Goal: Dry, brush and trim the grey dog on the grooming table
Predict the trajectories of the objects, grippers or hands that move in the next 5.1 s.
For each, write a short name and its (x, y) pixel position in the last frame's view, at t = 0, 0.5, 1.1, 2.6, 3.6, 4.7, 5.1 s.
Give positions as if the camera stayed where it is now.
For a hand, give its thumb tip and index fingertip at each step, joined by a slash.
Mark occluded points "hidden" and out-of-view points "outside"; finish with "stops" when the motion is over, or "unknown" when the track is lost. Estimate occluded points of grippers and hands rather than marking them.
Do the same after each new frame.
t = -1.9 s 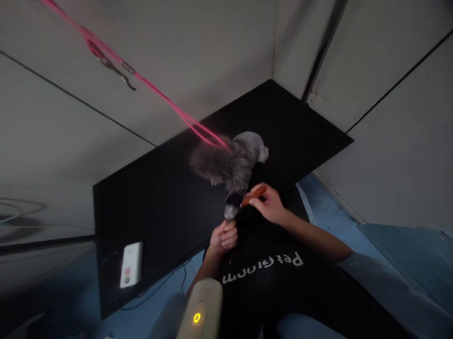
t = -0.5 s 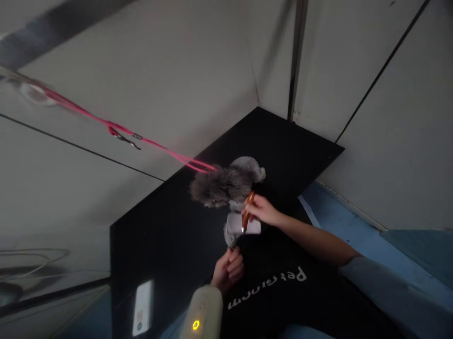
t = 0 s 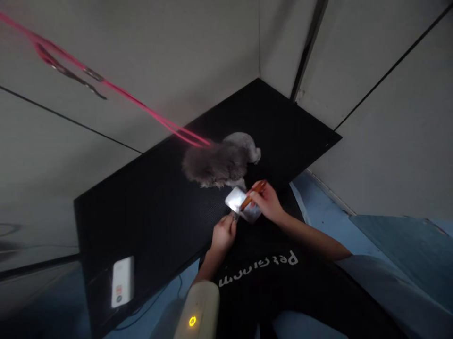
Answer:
slicker brush with orange wooden handle: (246, 202) (242, 191) (234, 182) (232, 190) (236, 195) (231, 210) (244, 198)
small grey dog: (223, 163) (225, 160) (223, 159) (222, 164) (230, 171) stops
left hand: (233, 221)/(236, 224) (233, 220)/(236, 218) (225, 184)/(226, 182) (210, 223)/(210, 228) (222, 225)/(222, 227) (228, 228)/(225, 224) (224, 228)/(225, 221)
right hand: (249, 190)/(254, 187) (246, 187)/(249, 184) (244, 174)/(245, 171) (239, 183)/(238, 184) (237, 189)/(238, 189) (240, 197)/(243, 196) (254, 185)/(257, 187)

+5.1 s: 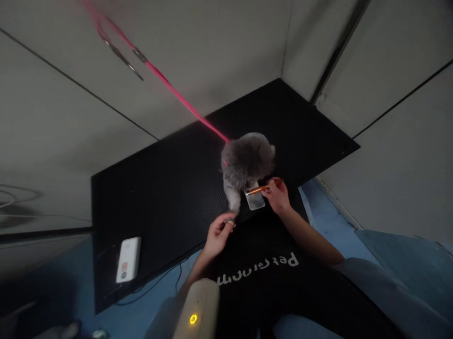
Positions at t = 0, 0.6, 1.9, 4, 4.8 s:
slicker brush with orange wooden handle: (256, 194) (227, 190) (233, 182) (259, 214) (310, 185)
small grey dog: (246, 165) (248, 154) (246, 152) hidden (270, 151)
left hand: (233, 221)/(233, 214) (219, 174)/(220, 171) (192, 202)/(196, 201) unknown
right hand: (268, 183)/(269, 185) (235, 207)/(228, 208) (233, 188)/(229, 187) (260, 235)/(254, 221) (302, 188)/(303, 186)

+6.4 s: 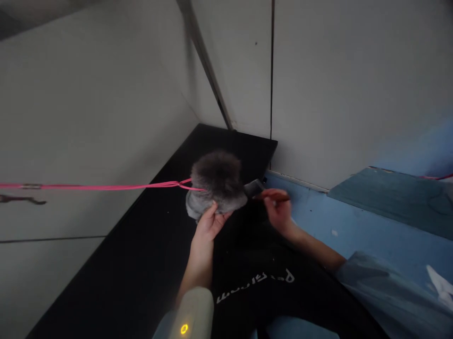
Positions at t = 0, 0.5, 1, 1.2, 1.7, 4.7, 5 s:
slicker brush with orange wooden handle: (262, 193) (249, 197) (233, 201) (230, 204) (224, 210) (209, 191) (216, 178)
small grey dog: (216, 186) (214, 186) (215, 185) (212, 182) (208, 186) (206, 210) (208, 202)
pink grooming leash loop: (85, 187) (85, 187) (85, 187) (85, 187) (85, 187) (17, 209) (47, 195)
left hand: (217, 200)/(219, 194) (214, 193)/(219, 198) (216, 200)/(224, 198) (214, 202)/(222, 201) (217, 203)/(222, 203) (184, 209)/(200, 206) (209, 210)/(211, 210)
right hand: (261, 199)/(262, 197) (255, 200)/(254, 198) (235, 204)/(234, 201) (235, 208)/(235, 206) (234, 208)/(232, 204) (201, 174)/(203, 171) (211, 169)/(213, 166)

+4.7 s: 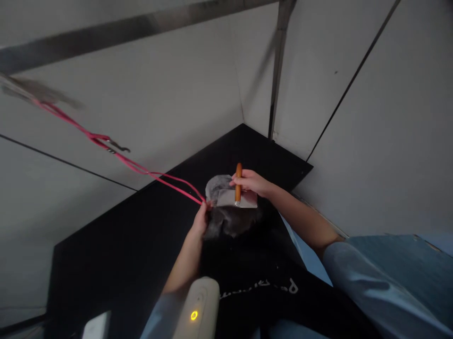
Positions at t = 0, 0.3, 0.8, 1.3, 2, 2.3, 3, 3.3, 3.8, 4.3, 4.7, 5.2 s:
slicker brush with orange wooden handle: (238, 191) (247, 181) (237, 194) (232, 194) (232, 201) (232, 201) (240, 197) (235, 196) (242, 200) (240, 196) (229, 182) (226, 185)
small grey dog: (228, 207) (233, 201) (231, 207) (229, 204) (227, 199) (226, 198) (226, 198) (225, 194) (226, 195) (228, 195) (229, 201) (230, 201)
pink grooming leash loop: (122, 157) (133, 157) stops
left hand: (212, 199)/(223, 201) (233, 209)/(233, 209) (223, 229)/(229, 231) (224, 228)/(228, 233) (231, 228)/(234, 232) (232, 224)/(236, 230) (222, 220)/(223, 223) (222, 212)/(220, 212) (231, 214)/(230, 208) (238, 226)/(238, 215) (242, 224)/(243, 212) (248, 221)/(249, 211)
right hand: (237, 174)/(239, 171) (246, 172)/(247, 170) (235, 181)/(235, 179) (228, 180)/(229, 178) (227, 186)/(228, 184) (228, 184)/(229, 182) (239, 185)/(240, 183) (237, 179)/(238, 178) (243, 182)/(244, 181) (240, 181)/(241, 181) (225, 182)/(225, 179) (222, 185)/(222, 183)

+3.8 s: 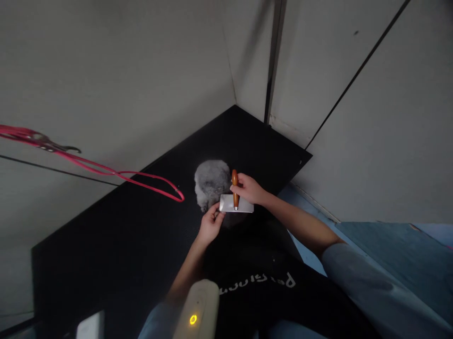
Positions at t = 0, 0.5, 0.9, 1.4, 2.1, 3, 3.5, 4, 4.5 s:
slicker brush with orange wooden handle: (236, 197) (233, 192) (221, 177) (217, 180) (237, 166) (254, 201) (264, 200) (257, 193) (253, 184)
left hand: (224, 212)/(223, 204) (231, 224)/(232, 211) (236, 222)/(237, 208) (243, 219)/(243, 207) (217, 208)/(217, 202) (234, 205)/(236, 212) (228, 206)/(235, 204) (226, 202)/(230, 197) (226, 205)/(227, 201)
right hand: (236, 177)/(238, 176) (233, 176)/(234, 175) (215, 177)/(216, 174) (212, 181)/(212, 178) (231, 168)/(233, 165) (261, 203)/(263, 197) (260, 206)/(261, 200) (252, 198)/(252, 190) (251, 190)/(250, 182)

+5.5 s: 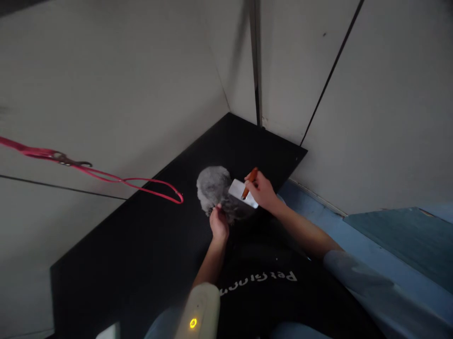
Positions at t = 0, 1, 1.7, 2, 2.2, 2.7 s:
slicker brush with orange wooden handle: (245, 190) (242, 177) (233, 192) (236, 179) (234, 194) (241, 189)
left hand: (216, 205)/(223, 204) (236, 207)/(230, 200) (238, 208)/(221, 195) (233, 211)/(220, 198) (232, 215)/(224, 202) (219, 229)/(224, 212)
right hand: (246, 185)/(245, 182) (239, 175)/(241, 174) (232, 183)/(233, 181) (235, 177)/(236, 176) (229, 183)/(231, 181) (243, 177)/(245, 176)

